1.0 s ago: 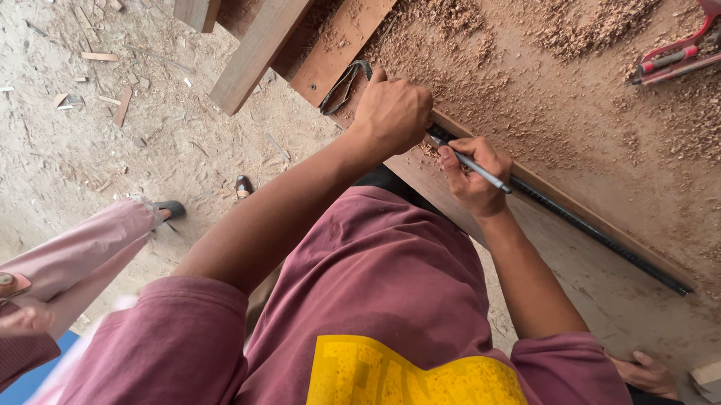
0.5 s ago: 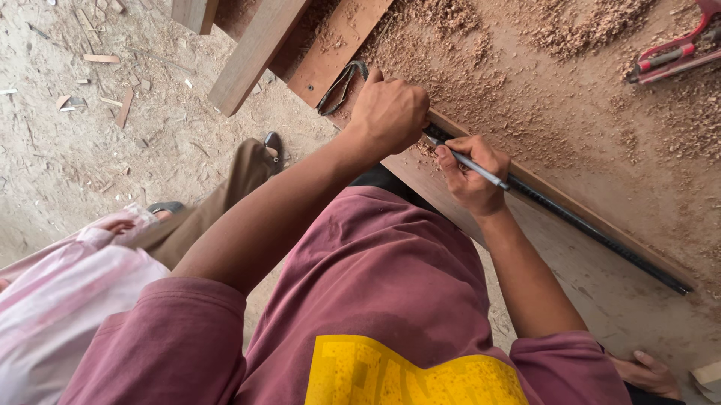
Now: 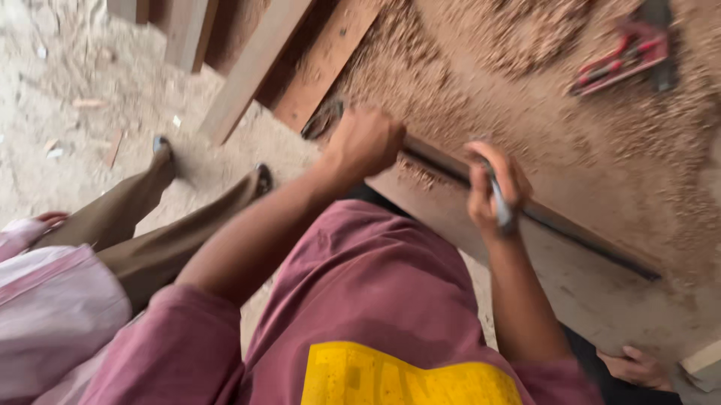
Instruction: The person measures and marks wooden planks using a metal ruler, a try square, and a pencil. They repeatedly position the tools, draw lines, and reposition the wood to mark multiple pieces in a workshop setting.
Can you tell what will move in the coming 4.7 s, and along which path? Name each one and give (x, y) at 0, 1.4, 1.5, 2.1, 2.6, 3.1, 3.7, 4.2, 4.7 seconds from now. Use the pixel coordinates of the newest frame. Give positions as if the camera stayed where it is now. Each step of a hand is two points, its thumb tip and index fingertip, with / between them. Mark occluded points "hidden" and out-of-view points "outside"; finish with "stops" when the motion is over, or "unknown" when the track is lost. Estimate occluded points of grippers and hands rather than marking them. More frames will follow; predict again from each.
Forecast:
orange tape measure: (397, 146) (354, 6) outside (335, 33) (335, 33) (335, 33) (335, 33) (335, 33) hidden
grey pencil: (498, 196) (613, 65) (627, 83) (503, 251) (466, 176) (465, 165) (489, 156) (471, 160) (467, 156)
try square with red head and steel blade: (636, 51) outside (640, 22) (457, 193) (414, 175) (411, 170) (411, 171) (408, 167) (402, 165)
left hand: (399, 139)/(388, 142) (388, 7)/outside (379, 3)/outside (456, 222)/(437, 178) (428, 174)/(414, 161) (429, 158)/(403, 127) (426, 153)/(403, 120) (422, 149)/(402, 122) (420, 146)/(404, 118)
right hand: (469, 163)/(473, 154) (710, 25)/(696, 12) (672, 52)/(670, 50) (465, 221)/(489, 218) (435, 176)/(448, 155) (440, 156)/(448, 146) (460, 149)/(466, 139) (442, 152)/(454, 145) (435, 156)/(448, 141)

